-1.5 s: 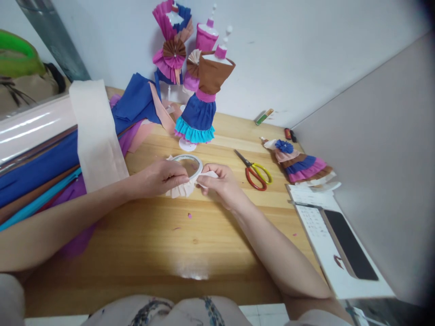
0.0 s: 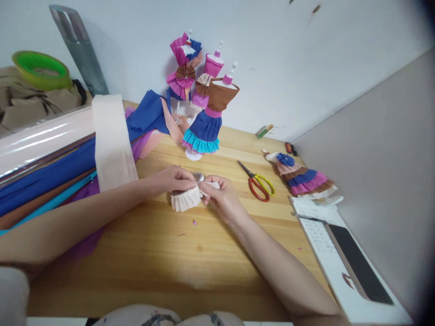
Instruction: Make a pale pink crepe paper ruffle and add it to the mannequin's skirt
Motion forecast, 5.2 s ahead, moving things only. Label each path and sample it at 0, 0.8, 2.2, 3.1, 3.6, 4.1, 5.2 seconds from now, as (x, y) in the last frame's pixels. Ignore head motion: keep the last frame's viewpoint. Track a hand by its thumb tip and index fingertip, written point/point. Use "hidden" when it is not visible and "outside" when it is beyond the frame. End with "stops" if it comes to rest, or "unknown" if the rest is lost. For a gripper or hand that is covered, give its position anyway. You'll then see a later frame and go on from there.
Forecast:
white double-sided tape roll: (190, 184) (194, 179) (192, 176) (195, 172) (196, 173) (196, 176) (200, 172)
pale pink crepe paper ruffle strip: (188, 198) (196, 191) (207, 189) (209, 190) (209, 188) (205, 189) (197, 198)
right hand: (198, 182)/(204, 192) (203, 189)/(207, 194) (200, 188)/(208, 196) (202, 188)/(203, 194) (204, 185)/(209, 193) (201, 186)/(206, 191) (212, 195)/(200, 195)

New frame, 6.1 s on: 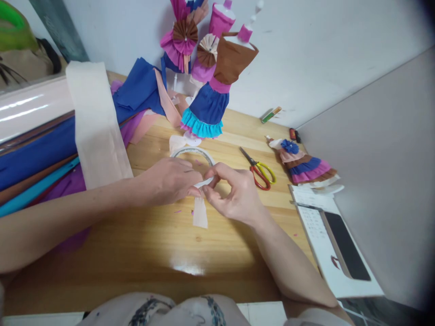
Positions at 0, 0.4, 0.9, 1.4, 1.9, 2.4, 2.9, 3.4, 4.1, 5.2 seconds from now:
white double-sided tape roll: (193, 168) (193, 170) (196, 163) (200, 163) (204, 171) (193, 150) (195, 144) (197, 144) (199, 142) (201, 131)
pale pink crepe paper ruffle strip: (199, 207) (198, 210) (199, 201) (197, 203) (196, 208) (176, 159) (175, 154) (170, 150) (160, 136) (167, 153)
scissors with red and yellow handles: (257, 168) (257, 168) (257, 168) (257, 168) (256, 167) (255, 167) (267, 155) (267, 156) (246, 156) (230, 176)
left hand: (202, 188)/(189, 189) (203, 190)/(190, 195) (208, 182)/(193, 187) (205, 187)/(192, 186) (204, 189)/(192, 193) (190, 150)/(181, 158) (192, 145)/(171, 155) (190, 143)/(169, 158) (190, 137)/(170, 149) (193, 137)/(185, 149)
right hand: (208, 188)/(206, 186) (209, 191)/(206, 190) (213, 185)/(209, 177) (222, 171)/(226, 176) (236, 159)/(237, 161) (258, 177)/(258, 172) (265, 161)/(261, 148) (244, 151)/(247, 144) (228, 155)/(234, 143) (219, 165)/(212, 178)

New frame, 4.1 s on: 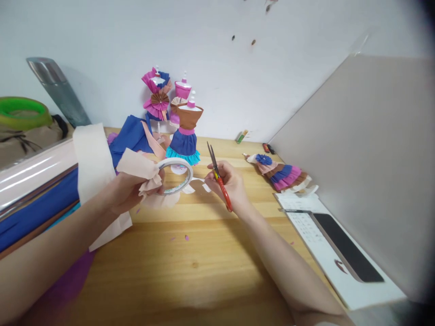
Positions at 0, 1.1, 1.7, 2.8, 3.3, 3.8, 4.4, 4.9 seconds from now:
white double-sided tape roll: (173, 176) (171, 169) hidden (176, 186) (176, 192) stops
pale pink crepe paper ruffle strip: (145, 177) (150, 188) hidden (186, 210) (185, 204) (188, 206) stops
scissors with red and yellow handles: (219, 178) (207, 196) (207, 195) (218, 210) stops
left hand: (165, 174)/(154, 184) (165, 175)/(164, 183) unknown
right hand: (205, 179)/(208, 169) (194, 190)/(195, 201) (193, 201)/(199, 201) (186, 217)/(187, 217) (186, 204)/(191, 211) (185, 204)/(192, 212) (184, 204)/(192, 212) (188, 205)/(195, 212)

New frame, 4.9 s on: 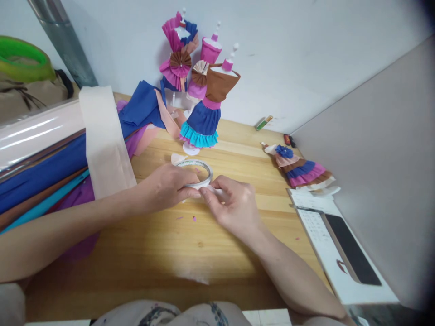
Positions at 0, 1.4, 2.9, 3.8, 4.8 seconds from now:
pale pink crepe paper ruffle strip: (205, 190) (208, 187) (196, 177) (194, 174) (198, 177)
left hand: (199, 185)/(191, 194) (197, 188)/(185, 193) (198, 177)/(194, 184) (195, 173)/(189, 180) (197, 178)/(196, 183)
right hand: (204, 187)/(210, 196) (203, 183)/(212, 191) (196, 182)/(199, 190) (195, 186)/(200, 193) (194, 183)/(202, 194)

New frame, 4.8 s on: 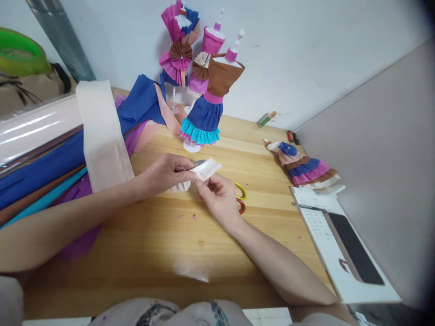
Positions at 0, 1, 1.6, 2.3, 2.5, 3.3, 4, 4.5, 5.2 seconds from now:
right hand: (195, 181)/(203, 192) (199, 179)/(203, 191) (206, 173)/(214, 186) (205, 179)/(206, 188) (208, 175)/(209, 184) (207, 181)/(212, 191) (202, 178)/(205, 193) (207, 178)/(207, 183) (205, 177)/(207, 182)

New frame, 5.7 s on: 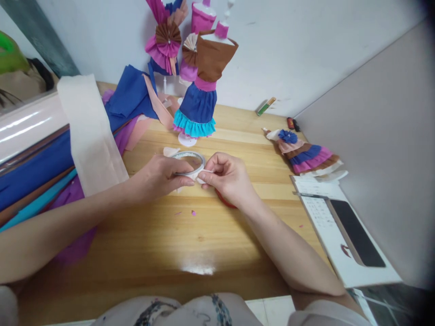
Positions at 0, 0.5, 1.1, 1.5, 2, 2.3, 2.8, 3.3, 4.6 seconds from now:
pale pink crepe paper ruffle strip: (195, 177) (194, 172) (196, 172) (195, 172) (196, 171) (196, 172) (198, 172) (189, 170) (197, 168)
left hand: (195, 178)/(185, 184) (191, 174)/(185, 180) (192, 174)/(183, 179) (191, 174)/(184, 180) (191, 175)/(186, 181) (192, 176)/(185, 182) (193, 175)/(191, 180) (193, 166)/(190, 173) (189, 170)/(189, 173)
right hand: (192, 174)/(208, 174) (199, 171)/(209, 176) (202, 169)/(206, 176) (199, 170)/(204, 177) (198, 169)/(205, 173) (196, 170)/(209, 173) (207, 162)/(212, 172) (198, 169)/(206, 179) (215, 158)/(207, 172)

